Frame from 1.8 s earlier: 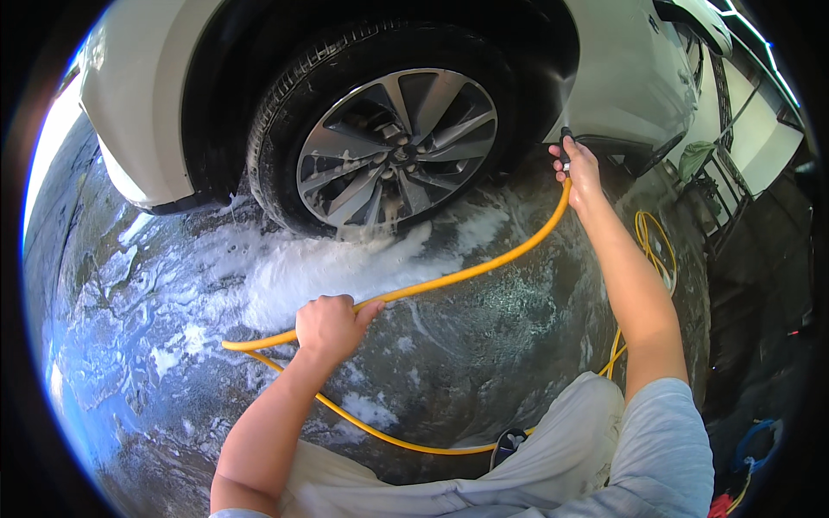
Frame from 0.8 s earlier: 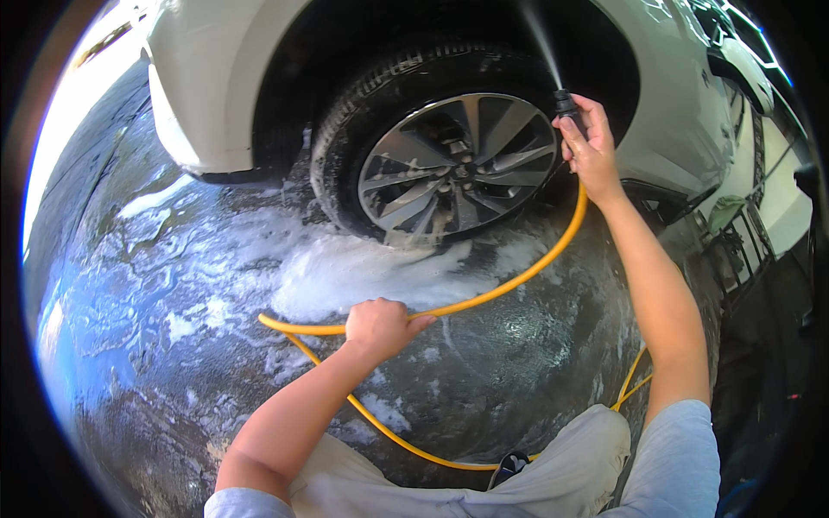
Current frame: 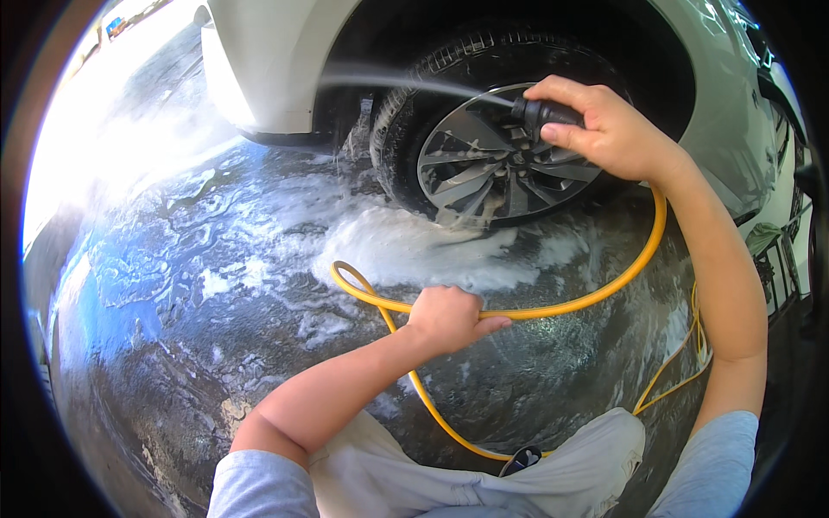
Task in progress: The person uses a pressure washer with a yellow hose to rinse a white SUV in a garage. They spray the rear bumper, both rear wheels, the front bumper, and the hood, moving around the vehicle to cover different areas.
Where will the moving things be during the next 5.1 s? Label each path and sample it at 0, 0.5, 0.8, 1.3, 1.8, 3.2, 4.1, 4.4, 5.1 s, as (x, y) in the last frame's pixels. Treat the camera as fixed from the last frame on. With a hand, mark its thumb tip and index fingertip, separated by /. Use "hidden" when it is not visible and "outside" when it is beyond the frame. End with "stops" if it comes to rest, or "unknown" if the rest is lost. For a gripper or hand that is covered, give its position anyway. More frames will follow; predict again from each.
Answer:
black spray nozzle: (551, 115) (513, 127) (519, 98) (527, 108) (519, 158) (455, 168) (536, 94) (603, 75) outside
yellow hose: (544, 311) (541, 327) (533, 322) (528, 328) (532, 352) (497, 364) (575, 235) (635, 206) (467, 186)
left hand: (508, 325)/(461, 326) (503, 342)/(456, 338) (497, 340)/(452, 335) (494, 343)/(451, 337) (496, 359)/(458, 348) (418, 382)/(382, 357) (566, 257)/(561, 295) (638, 231)/(622, 275) (377, 315)/(353, 320)
right hand: (547, 134)/(533, 106) (516, 146)/(512, 134) (516, 112)/(508, 113) (528, 111)/(512, 103) (513, 164)/(501, 142) (449, 172)/(452, 184) (551, 106)/(528, 61) (588, 84)/(602, 57) outside/(501, 5)

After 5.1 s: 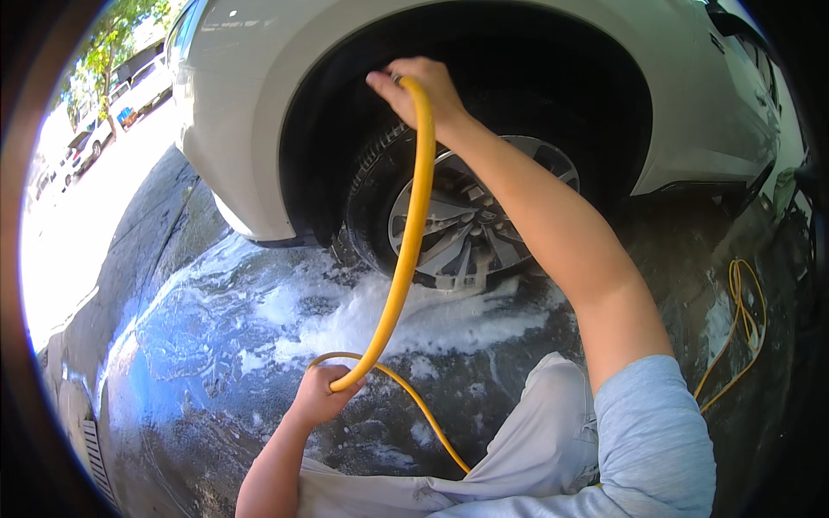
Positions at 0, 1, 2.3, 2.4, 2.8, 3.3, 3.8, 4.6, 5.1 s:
black spray nozzle: (394, 78) (477, 53) (601, 106) (601, 105) (605, 89) (604, 109) (639, 193) (580, 137) (465, 104)
yellow hose: (404, 272) (446, 283) (571, 344) (571, 342) (570, 313) (585, 332) (565, 371) (581, 352) (611, 391)
left hand: (363, 384)/(347, 388) (348, 388)/(352, 390) (399, 430)/(378, 421) (400, 429)/(379, 419) (379, 414)/(374, 404) (385, 434)/(369, 424) (405, 401)/(381, 396) (403, 341)/(381, 354) (393, 378)/(377, 388)
right hand: (370, 78)/(396, 88) (455, 47)/(459, 54) (590, 102)/(601, 95) (594, 101)/(605, 93) (598, 78)/(601, 72) (613, 107)/(610, 98) (650, 193)/(636, 185) (599, 135)/(583, 122) (451, 103)/(444, 98)

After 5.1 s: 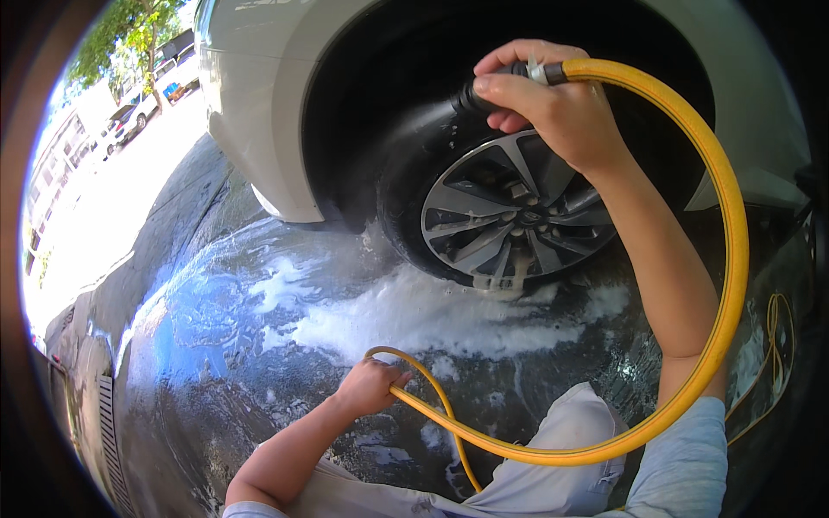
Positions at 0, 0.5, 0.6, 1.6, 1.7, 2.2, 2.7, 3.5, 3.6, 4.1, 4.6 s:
black spray nozzle: (503, 85) (345, 141) (340, 146) (400, 61) (489, 36) (727, 127) (654, 82) (682, 118) (686, 128) (642, 84) (642, 89)
yellow hose: (628, 442) (566, 378) (561, 386) (589, 422) (603, 420) (610, 421) (595, 367) (620, 206) (625, 195) (577, 130) (576, 167)
left hand: (407, 379)/(389, 386) (397, 404)/(412, 396) (395, 405)/(410, 397) (397, 405)/(411, 400) (395, 404)/(414, 396) (424, 400)/(404, 399) (432, 402)/(404, 394) (447, 181)/(458, 122) (464, 177)/(492, 108) (454, 181)/(482, 129) (451, 183)/(480, 142)
right hand: (484, 83)/(478, 78) (333, 168)/(338, 150) (329, 165)/(335, 148) (379, 76)/(387, 62) (467, 36)/(475, 26) (721, 111)/(724, 111) (651, 70)/(649, 67) (688, 110)/(684, 106) (690, 120)/(689, 118) (630, 71)/(632, 68) (616, 70)/(614, 67)

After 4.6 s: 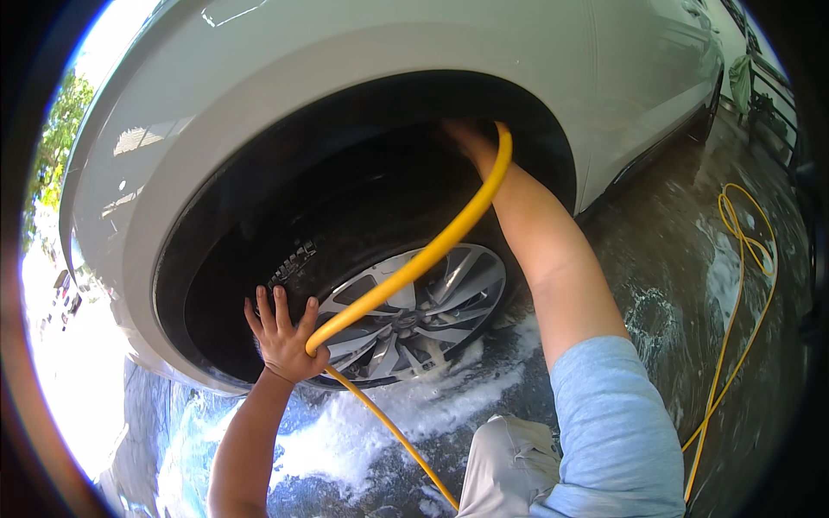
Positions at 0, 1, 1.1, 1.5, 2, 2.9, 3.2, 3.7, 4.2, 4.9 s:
black spray nozzle: (466, 125) (472, 134) (475, 136) hidden hidden (470, 119) (536, 173) (575, 295) (580, 303) (611, 283)
yellow hose: (421, 263) (433, 280) (440, 284) (437, 289) (395, 258) (447, 291) (523, 413) (504, 452) (548, 436) (558, 417)
left hand: (314, 340)/(314, 299) (314, 336)/(313, 299) (313, 337)/(313, 300) (317, 338)/(315, 301) (317, 338)/(319, 303) (330, 376)/(327, 335) (369, 455)/(371, 431) (362, 466)/(362, 456) (380, 446)/(378, 438) (441, 446)/(435, 429)
right hand: (433, 115)/(433, 108) (448, 136)/(456, 143) (450, 138)/(455, 140) (428, 124)/(430, 114) (411, 115)/(416, 104) (435, 126)/(443, 117) (519, 170)/(531, 162) (563, 290)/(573, 287) (568, 299)/(575, 294) (614, 280)/(614, 278)

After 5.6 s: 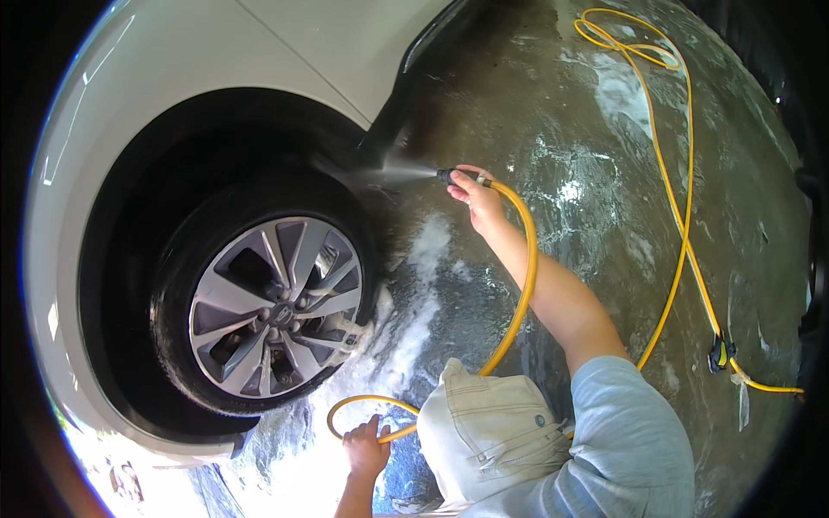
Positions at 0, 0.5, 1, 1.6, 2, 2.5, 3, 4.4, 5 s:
black spray nozzle: (460, 177) (388, 185) (409, 178) (371, 243) (359, 335) (335, 484) outside hidden hidden
yellow hose: (504, 346) (483, 365) (477, 359) (522, 425) outside outside hidden hidden hidden
left hand: (387, 430)/(377, 419) (387, 441)/(380, 435) (384, 440)/(378, 434) (395, 466)/(391, 464) outside/(402, 517) outside outside outside outside
right hand: (454, 172)/(458, 168) (378, 189)/(384, 175) (398, 178)/(406, 168) (361, 253)/(364, 237) (339, 337)/(348, 320) (317, 481)/(316, 464) outside unknown

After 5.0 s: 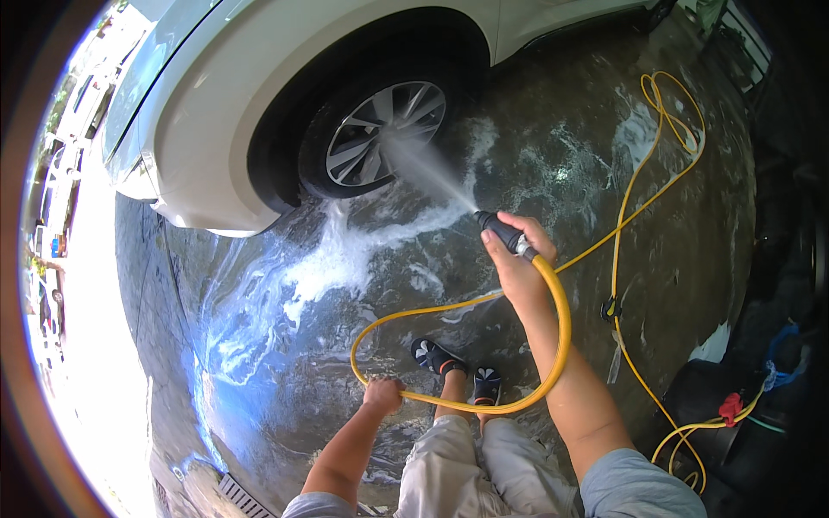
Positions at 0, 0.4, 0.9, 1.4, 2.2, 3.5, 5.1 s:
black spray nozzle: (503, 232) (515, 232) (525, 234) (533, 263) (596, 281) (528, 371) (411, 395)
yellow hose: (518, 405) (518, 403) (523, 402) (536, 423) (556, 437) (469, 501) outside
left hand: (397, 395)/(402, 391) (399, 398)/(402, 395) (398, 390)/(397, 386) (393, 373)/(392, 364) (402, 412)/(401, 406) (348, 464)/(351, 456) outside
right hand: (488, 232)/(499, 216) (501, 230)/(513, 217) (509, 232)/(519, 220) (512, 272)/(521, 254) (581, 280)/(591, 264) (507, 365)/(525, 349) (389, 383)/(413, 377)

